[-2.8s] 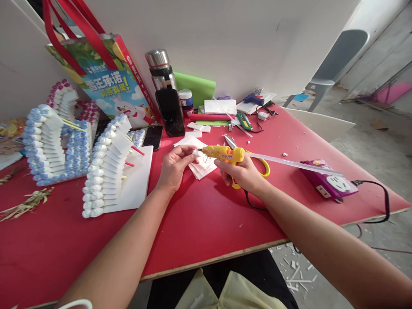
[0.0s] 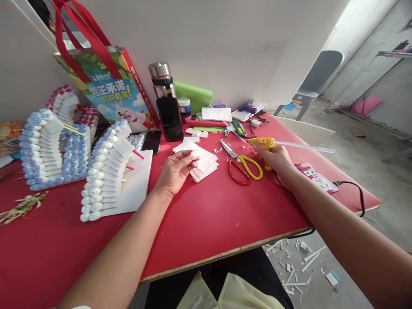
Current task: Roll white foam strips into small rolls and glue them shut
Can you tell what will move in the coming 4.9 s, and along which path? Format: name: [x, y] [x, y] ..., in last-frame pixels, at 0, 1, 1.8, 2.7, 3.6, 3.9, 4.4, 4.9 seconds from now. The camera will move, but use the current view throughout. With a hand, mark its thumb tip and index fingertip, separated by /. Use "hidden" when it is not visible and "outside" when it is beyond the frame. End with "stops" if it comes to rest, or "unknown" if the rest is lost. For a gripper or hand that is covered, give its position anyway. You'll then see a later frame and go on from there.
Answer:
small white foam roll: [195, 157] [198, 160] [205, 164] [206, 165] [206, 164] [208, 165] stops
left hand: [194, 156]/[195, 153] [198, 161]/[199, 157] [205, 164]/[206, 163] [206, 165]/[207, 163] [207, 166]/[206, 161] [207, 167]/[206, 163] [210, 167]/[206, 165] [210, 167]/[208, 156]
right hand: [254, 147]/[264, 157] [260, 169]/[255, 162] [211, 163]/[209, 165] [210, 164]/[210, 167] [214, 166]/[210, 171] stops

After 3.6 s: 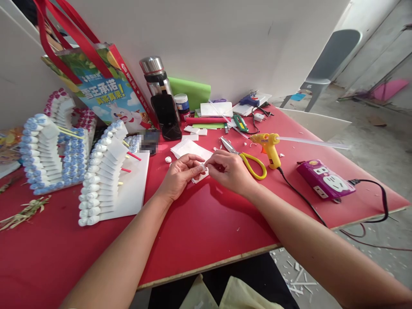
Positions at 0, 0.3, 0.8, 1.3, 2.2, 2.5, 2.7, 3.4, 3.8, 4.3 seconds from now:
small white foam roll: [203, 166] [204, 167] [205, 168] [205, 169] [206, 171] [206, 171] [205, 169] [202, 176] stops
left hand: [203, 167]/[203, 162] [204, 168]/[203, 164] [206, 169]/[203, 166] [207, 168]/[205, 156] [208, 170]/[202, 145] [208, 170]/[203, 145] [205, 168]/[201, 144] [201, 174]/[215, 157] [203, 175]/[219, 157] [202, 176]/[219, 161]
right hand: [211, 167]/[207, 172] [212, 167]/[208, 172] [211, 167]/[208, 172] [210, 169]/[207, 171] [212, 173]/[209, 170] [212, 174]/[209, 171] [210, 172]/[209, 168] [214, 149]/[213, 154] [216, 147]/[216, 158] [218, 147]/[217, 153]

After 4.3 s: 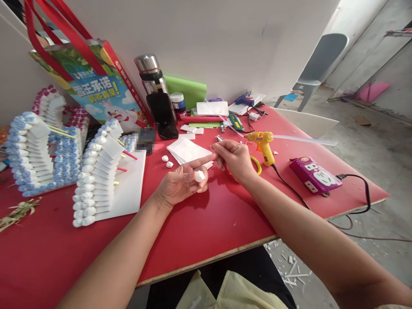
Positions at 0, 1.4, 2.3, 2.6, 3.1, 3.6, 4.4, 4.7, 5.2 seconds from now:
small white foam roll: [200, 176] [190, 158] [191, 159] [192, 159] [198, 157] [202, 160] [205, 159] stops
left hand: [199, 173]/[215, 159] [187, 154]/[194, 157] [189, 154]/[196, 158] [190, 155]/[196, 158] [198, 160]/[200, 155] [203, 165]/[205, 157] [197, 158]/[199, 148] [193, 156]/[189, 163] [195, 156]/[197, 161]
right hand: [214, 145]/[214, 152] [210, 153]/[210, 155] [209, 158]/[207, 158] [208, 153]/[210, 160] [206, 154]/[204, 161] [205, 157]/[205, 161] [206, 158]/[210, 159] stops

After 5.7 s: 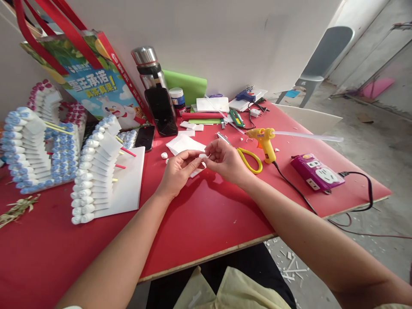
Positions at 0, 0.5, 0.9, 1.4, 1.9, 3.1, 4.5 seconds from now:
scissors with red and yellow handles: [236, 153] [236, 153] [236, 153] [236, 153] [236, 153] [235, 154] [218, 170]
small white foam roll: [203, 157] [202, 156] [199, 154] [195, 154] [203, 154] [192, 152] [193, 157]
left hand: [202, 158]/[204, 155] [202, 157]/[203, 155] [195, 154]/[196, 153] [193, 154]/[195, 152] [198, 156]/[200, 152] [189, 153]/[191, 153] [199, 159]/[199, 157]
right hand: [204, 160]/[209, 153] [203, 161]/[206, 151] [208, 153]/[206, 150] [206, 153]/[211, 160] [209, 150]/[208, 153] [233, 166]/[234, 151] [213, 185]/[220, 168]

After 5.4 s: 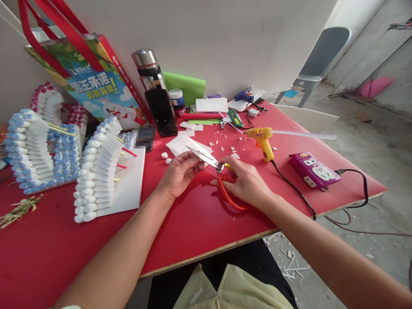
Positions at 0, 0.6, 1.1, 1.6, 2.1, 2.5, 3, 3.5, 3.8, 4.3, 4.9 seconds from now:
scissors with red and yellow handles: [220, 168] [229, 162] [224, 166] [230, 163] [236, 151] [237, 154] stops
small white foam roll: [197, 157] [199, 154] [201, 159] [202, 157] [205, 159] [198, 158] [161, 171] [164, 168] [164, 166] [153, 164] [161, 161]
left hand: [200, 158]/[201, 157] [197, 154]/[201, 155] [200, 159]/[204, 156] [200, 156]/[204, 162] [208, 164]/[205, 160] [203, 161]/[205, 159] [166, 172]/[164, 170] [165, 170]/[170, 165] [163, 172]/[172, 167] [157, 165]/[155, 161] [166, 162]/[163, 160]
right hand: [218, 180]/[221, 167] [220, 178]/[225, 156] [217, 182]/[221, 162] [223, 171]/[227, 159] [234, 159]/[239, 152] [236, 161]/[240, 153] stops

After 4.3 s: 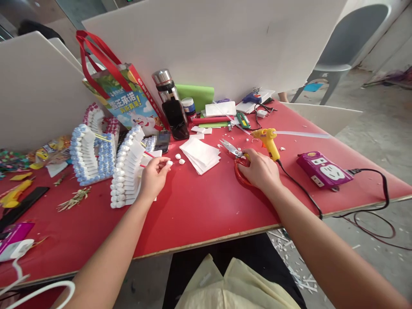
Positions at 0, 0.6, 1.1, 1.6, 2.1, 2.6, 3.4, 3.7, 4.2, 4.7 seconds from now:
small white foam roll: [169, 163] [176, 161] [172, 163] [186, 171] [153, 185] [158, 187] [161, 186] [159, 186] [157, 187] [166, 181]
left hand: [172, 164]/[171, 160] [179, 161]/[177, 159] [173, 163]/[176, 162] [186, 169]/[193, 170] [152, 185]/[156, 182] [157, 187]/[162, 184] [161, 187]/[164, 185] [160, 188]/[163, 185] [158, 188]/[161, 185] [166, 182]/[168, 179]
right hand: [242, 163]/[244, 154] [241, 162]/[244, 154] [241, 164]/[246, 158] [194, 170]/[190, 175] [195, 179]/[188, 176] [189, 178]/[182, 173] [187, 180]/[181, 170] [188, 182]/[188, 182] [168, 199]/[176, 177] [206, 214]/[219, 185]

